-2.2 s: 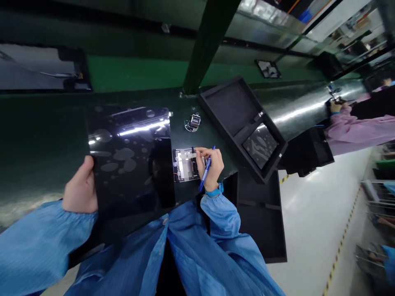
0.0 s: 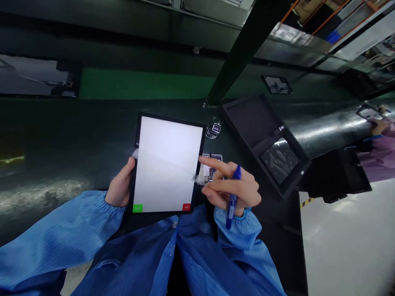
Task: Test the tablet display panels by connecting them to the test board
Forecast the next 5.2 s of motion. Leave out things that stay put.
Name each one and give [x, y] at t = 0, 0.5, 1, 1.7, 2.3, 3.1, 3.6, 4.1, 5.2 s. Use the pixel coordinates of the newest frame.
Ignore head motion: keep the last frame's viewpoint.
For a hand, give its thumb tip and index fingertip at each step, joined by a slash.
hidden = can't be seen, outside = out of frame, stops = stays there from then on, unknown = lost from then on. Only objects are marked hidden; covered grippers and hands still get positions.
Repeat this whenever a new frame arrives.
tablet display panel with clear film: [167, 166] [166, 173] [166, 174] [166, 172] [165, 165] [156, 166] [158, 161] hidden hidden
blue pen: [233, 197] [195, 153] [203, 135] [199, 135] [220, 153] [224, 172] [219, 170] [218, 170] [221, 142]
left hand: [137, 154]/[148, 160] [145, 159]/[157, 163] [138, 157]/[155, 157] [136, 156]/[157, 162] [137, 158]/[152, 154] [123, 159]/[136, 154] [125, 156]/[138, 153] unknown
right hand: [202, 189]/[205, 192] [174, 175]/[172, 122] [193, 126]/[190, 109] [190, 124]/[184, 113] [210, 130]/[209, 115] [219, 157]/[216, 157] [213, 158]/[210, 158] [213, 158]/[209, 158] [214, 135]/[214, 128]

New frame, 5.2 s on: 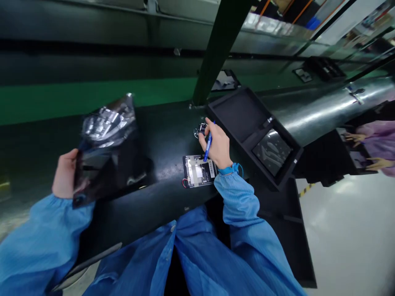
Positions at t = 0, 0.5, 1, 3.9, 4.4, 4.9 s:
tablet display panel with clear film: hidden [4, 29] [24, 44] hidden outside outside
tablet display panel with clear film: [272, 152] [272, 152] [272, 152] hidden hidden [147, 166]
blue pen: [209, 142] [210, 141] [308, 194] [259, 260] [209, 177] [191, 159]
black two-compartment foam tray: [254, 136] [254, 136] [254, 136] [286, 248] [289, 231] [289, 231]
right hand: [201, 136]/[201, 129] [203, 128]/[204, 129] [311, 177]/[314, 171] [271, 250]/[267, 242] [199, 172]/[202, 149] [170, 149]/[173, 139]

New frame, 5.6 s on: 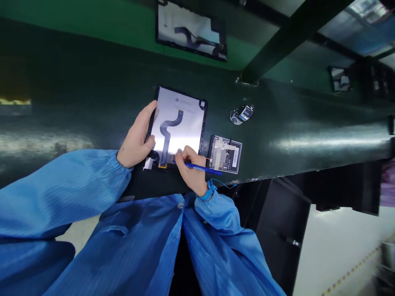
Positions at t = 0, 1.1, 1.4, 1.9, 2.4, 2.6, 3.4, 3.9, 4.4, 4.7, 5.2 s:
tablet display panel with clear film: [176, 132] [185, 138] [185, 136] [198, 139] [200, 142] [190, 139] [187, 138] [186, 138] [186, 139] [184, 139] [187, 145]
blue pen: [204, 169] [202, 139] [214, 155] [240, 163] [249, 170] [240, 160] [233, 159] [233, 159] [230, 158] [227, 156] [214, 166]
left hand: [158, 138]/[155, 103] [174, 152]/[184, 140] [171, 157]/[189, 148] [210, 153]/[214, 151] [221, 162]/[219, 157] [212, 153]/[211, 152] [211, 153]/[207, 152] [211, 153]/[205, 153] [211, 153]/[206, 153] [211, 153]/[206, 154] [154, 153]/[145, 132]
right hand: [175, 153]/[186, 164] [186, 140]/[188, 122] [197, 146]/[202, 140] [212, 162]/[219, 161] [227, 161]/[229, 161] [230, 146]/[231, 147] [224, 147]/[223, 149] [224, 147]/[223, 149] [221, 150]/[223, 149] [215, 151]/[219, 147] [196, 186]/[206, 143]

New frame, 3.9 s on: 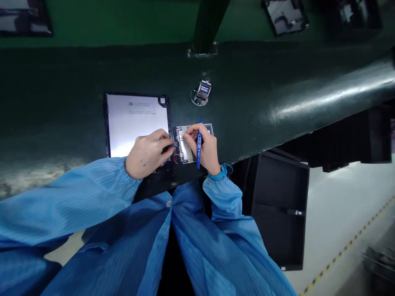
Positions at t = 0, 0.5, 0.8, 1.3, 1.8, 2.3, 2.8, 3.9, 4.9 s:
tablet display panel with clear film: [138, 135] [139, 135] [138, 136] [140, 142] [171, 131] [129, 142] [115, 137] [121, 132] [118, 140]
blue pen: [199, 144] [198, 144] [195, 143] [179, 157] [232, 148] [183, 147] [210, 146] [157, 158] [192, 142]
left hand: [175, 144]/[172, 145] [175, 144]/[173, 145] [176, 144]/[174, 146] [92, 162]/[89, 141] [88, 137]/[140, 146] [91, 115]/[126, 124] [68, 114]/[86, 119] [69, 126]/[100, 121] [61, 129]/[115, 130]
right hand: [185, 133]/[187, 136] [185, 138]/[187, 136] [180, 140]/[183, 134] [166, 183]/[161, 134] [210, 162]/[210, 99] [168, 133]/[180, 96] [202, 133]/[199, 138] [130, 159]/[177, 105] [162, 121]/[164, 122]

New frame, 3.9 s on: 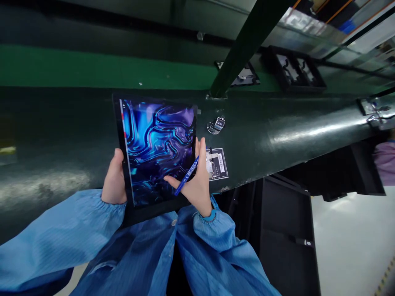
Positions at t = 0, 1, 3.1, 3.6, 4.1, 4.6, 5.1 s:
tablet display panel with clear film: [158, 153] [164, 159] [168, 171] [161, 172] [160, 158] [158, 159] [152, 156]
blue pen: [187, 176] [225, 166] [202, 127] [206, 122] [210, 150] [194, 178] [221, 166]
left hand: [118, 145]/[138, 142] [125, 149]/[153, 150] [135, 150]/[149, 149] [134, 149]/[150, 149] [130, 149]/[148, 147] [133, 149]/[147, 148] [121, 146]/[135, 145]
right hand: [166, 175]/[206, 137] [203, 149]/[203, 150] [191, 110]/[180, 106] [200, 108]/[185, 105] [181, 154]/[182, 129] [180, 169]/[174, 163] [215, 156]/[210, 155]

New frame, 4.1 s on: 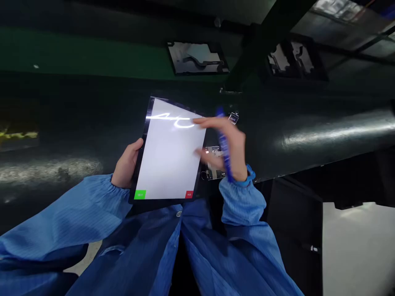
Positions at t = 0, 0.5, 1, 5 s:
tablet display panel with clear film: [170, 151] [168, 152] [162, 149] [204, 27]
blue pen: [225, 146] [205, 173] [231, 163] [296, 154]
left hand: [141, 140]/[159, 140] [144, 141]/[158, 140] [134, 137]/[147, 136] [211, 41]/[210, 36]
right hand: [194, 149]/[197, 122] [191, 164]/[185, 158] [225, 153]/[220, 152] [299, 138]/[298, 127]

